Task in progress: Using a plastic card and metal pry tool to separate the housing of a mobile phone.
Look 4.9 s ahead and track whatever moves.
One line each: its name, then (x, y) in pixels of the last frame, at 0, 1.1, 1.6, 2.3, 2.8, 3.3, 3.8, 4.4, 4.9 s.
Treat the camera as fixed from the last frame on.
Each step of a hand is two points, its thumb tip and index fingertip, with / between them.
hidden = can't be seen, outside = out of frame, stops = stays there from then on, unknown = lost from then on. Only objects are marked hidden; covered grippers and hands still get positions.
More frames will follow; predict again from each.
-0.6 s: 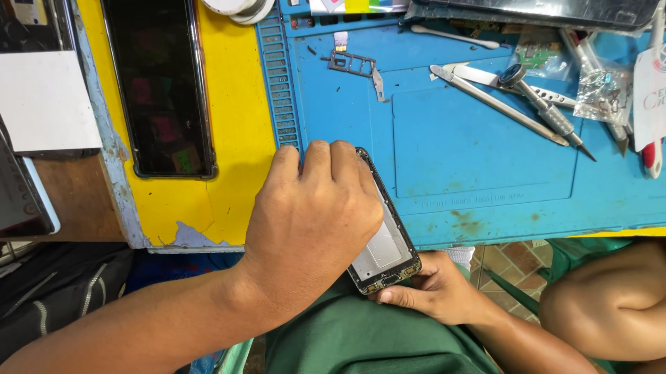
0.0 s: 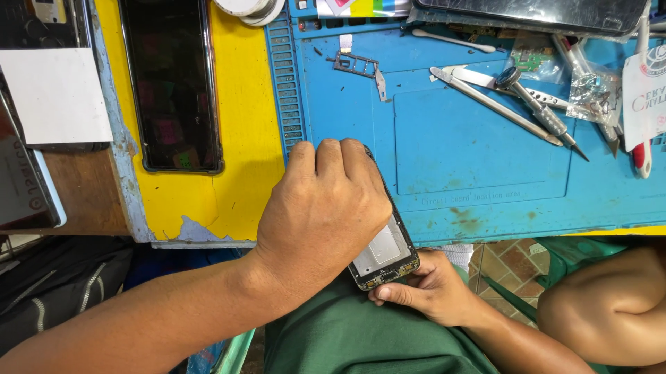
opened phone with exposed internals: (373, 221) (351, 231) (356, 238) (357, 230) (356, 226) (356, 225) (353, 225) (360, 227) (365, 233)
metal craft knife pry tool: (496, 106) (457, 81) (387, 178) (381, 168) (373, 174) (364, 170) (352, 170) (439, 157) (515, 145)
silver precision screwdriver: (540, 110) (540, 110) (540, 110) (540, 110) (540, 110) (540, 110) (540, 110) (540, 110) (528, 149)
left hand: (337, 163)/(345, 188) (352, 263)/(371, 241) (361, 264)/(372, 252) (356, 263)/(371, 246) (358, 261)/(372, 245) (361, 261)/(372, 243) (355, 260)/(370, 241) (367, 261)/(380, 248) (360, 265)/(381, 253)
right hand: (378, 292)/(376, 293) (476, 102)/(480, 82) (418, 202)/(403, 169) (422, 198)/(400, 163) (407, 191)/(390, 164) (401, 182)/(378, 163) (389, 184)/(366, 159) (487, 77)/(482, 71) (515, 167)/(512, 128)

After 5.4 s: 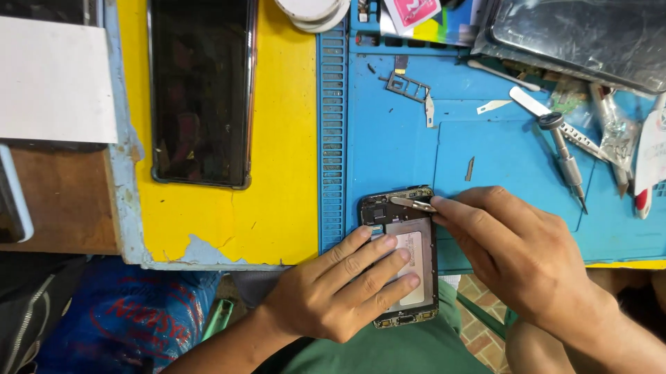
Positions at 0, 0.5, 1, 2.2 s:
right hand: (451, 224)/(440, 201) (453, 219)/(430, 198) (454, 215)/(429, 198) (455, 214)/(424, 200)

